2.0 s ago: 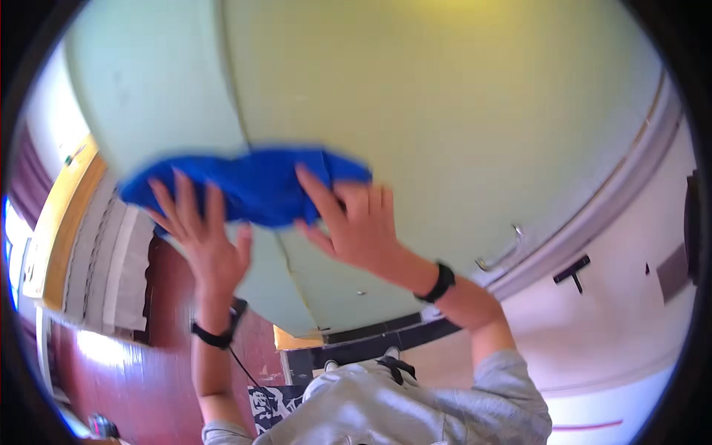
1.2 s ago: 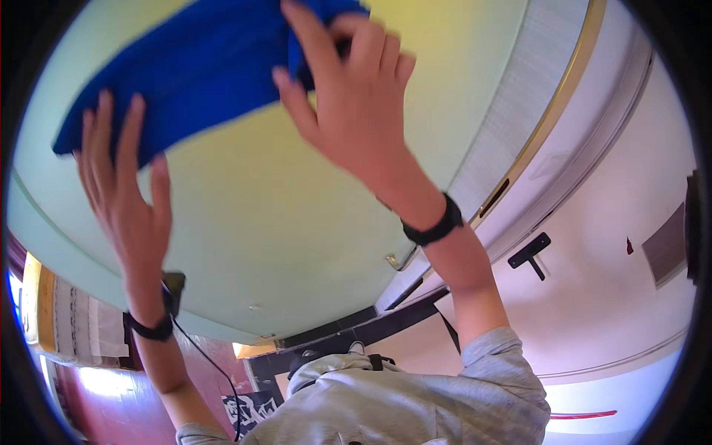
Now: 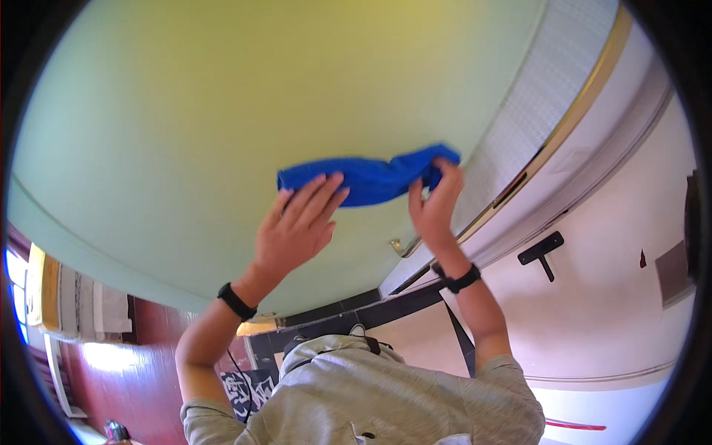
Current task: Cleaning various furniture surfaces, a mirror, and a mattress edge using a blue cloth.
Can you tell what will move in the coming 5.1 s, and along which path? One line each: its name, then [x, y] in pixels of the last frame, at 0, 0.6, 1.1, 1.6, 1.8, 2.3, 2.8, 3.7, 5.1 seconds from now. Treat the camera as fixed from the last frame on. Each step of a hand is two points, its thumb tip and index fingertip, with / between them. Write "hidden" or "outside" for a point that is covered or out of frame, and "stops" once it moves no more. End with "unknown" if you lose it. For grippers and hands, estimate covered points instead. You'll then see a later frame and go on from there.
blue cloth: [369, 180] [222, 261] [61, 214] [143, 230] [204, 132] [362, 254] [383, 240] [384, 254] [338, 172]
left hand: [327, 220]/[342, 190] [193, 282]/[195, 267] [68, 256]/[48, 244] [134, 296]/[115, 278] [84, 402]/[102, 377] unknown
right hand: [415, 180]/[437, 157] [265, 277]/[265, 256] [83, 215]/[54, 200] [184, 218]/[167, 197] [281, 119]/[296, 69] [381, 231]/[399, 224] [397, 218]/[410, 205] [415, 228]/[407, 219] [376, 170]/[410, 137]

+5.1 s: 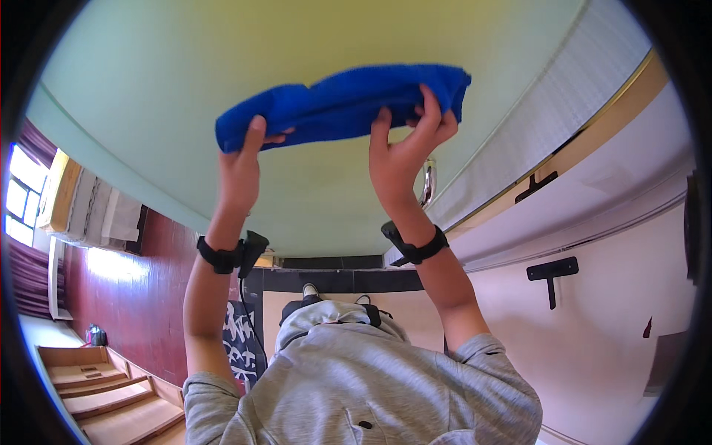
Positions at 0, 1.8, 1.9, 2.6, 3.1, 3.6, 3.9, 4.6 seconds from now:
blue cloth: [339, 106] [186, 203] [194, 207] [176, 197] [243, 241] [284, 253] [310, 259] [294, 253]
left hand: [258, 119]/[272, 114] [160, 208]/[163, 203] [169, 209]/[172, 206] [150, 198]/[149, 196] [232, 240]/[226, 237] [270, 253]/[273, 253] [291, 259]/[295, 260] [272, 260]/[275, 256]
right hand: [384, 114]/[427, 85] [224, 200]/[207, 187] [234, 205]/[217, 194] [225, 217]/[210, 192] [260, 260]/[262, 239] [302, 255]/[305, 255] [330, 255]/[328, 255] [318, 248]/[315, 248]

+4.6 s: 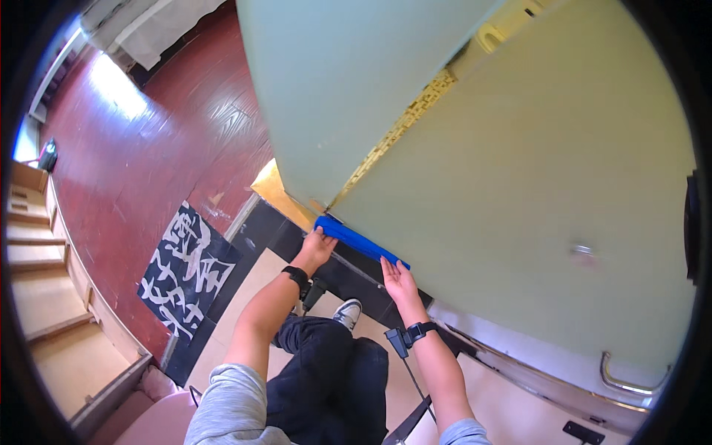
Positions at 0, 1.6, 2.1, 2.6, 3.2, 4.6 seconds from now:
blue cloth: [359, 241] hidden [389, 247] [338, 241] [562, 297] [418, 289]

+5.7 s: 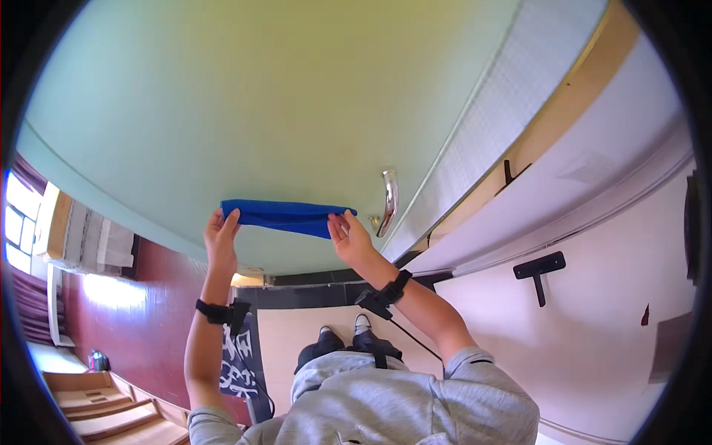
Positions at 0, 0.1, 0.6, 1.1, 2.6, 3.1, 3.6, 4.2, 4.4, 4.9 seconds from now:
blue cloth: [287, 216] [296, 199] [332, 224] [344, 228] [517, 193] [506, 157] [416, 252] [399, 268] [428, 298] [332, 404]
left hand: [238, 213]/[235, 212] [235, 208]/[232, 207] [305, 244]/[304, 237] [273, 230]/[287, 220] [483, 246]/[481, 172] [465, 174]/[468, 126] [408, 263]/[398, 239] [382, 365]/[374, 355] [402, 384]/[388, 380] [355, 419]/[317, 421]
right hand: [349, 212]/[343, 214] [362, 196]/[358, 195] [353, 211]/[380, 207] [396, 219]/[424, 210] [500, 231]/[557, 215] [466, 160]/[523, 137] [410, 264]/[399, 255] [400, 281]/[397, 278] [423, 296]/[423, 293] [339, 392]/[323, 390]

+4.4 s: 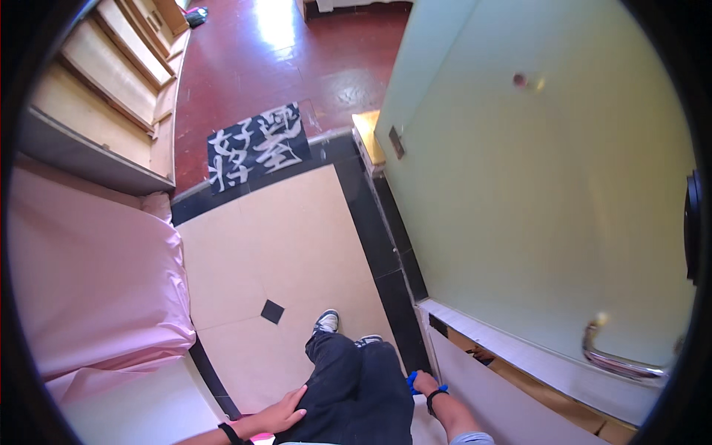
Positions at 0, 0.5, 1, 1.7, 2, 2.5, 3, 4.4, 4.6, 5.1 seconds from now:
blue cloth: [414, 383] [254, 383] [148, 287] hidden hidden hidden outside [374, 136] [345, 81] outside
left hand: [307, 413]/[305, 388] [239, 420]/[201, 364] [128, 286]/[116, 234] unknown
right hand: [416, 378]/[418, 374] [287, 389]/[276, 356] [191, 319]/[201, 263] unknown

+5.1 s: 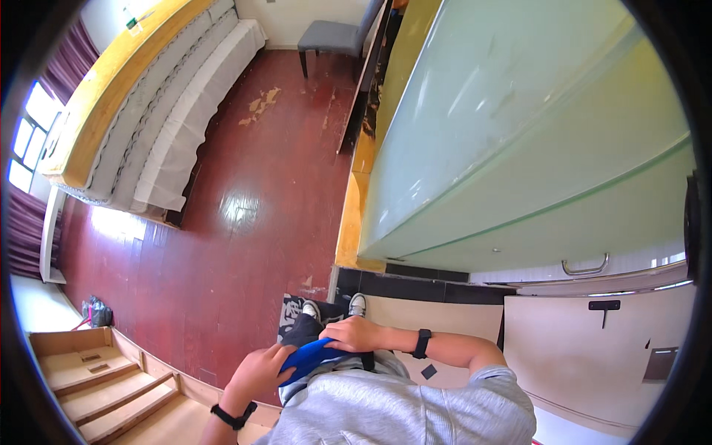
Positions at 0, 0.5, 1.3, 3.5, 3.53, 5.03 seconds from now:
blue cloth: [308, 357] [210, 300] [273, 128] [395, 186] [391, 189] [374, 203]
left hand: [295, 369]/[293, 352] [173, 310]/[177, 297] [233, 122]/[242, 114] [391, 169]/[401, 156] [386, 174]/[397, 160] [378, 196]/[379, 195]
right hand: [327, 349]/[322, 339] [241, 295]/[240, 287] [309, 150]/[307, 142] [386, 208]/[392, 201] [381, 211]/[387, 203] [376, 212]/[373, 209]

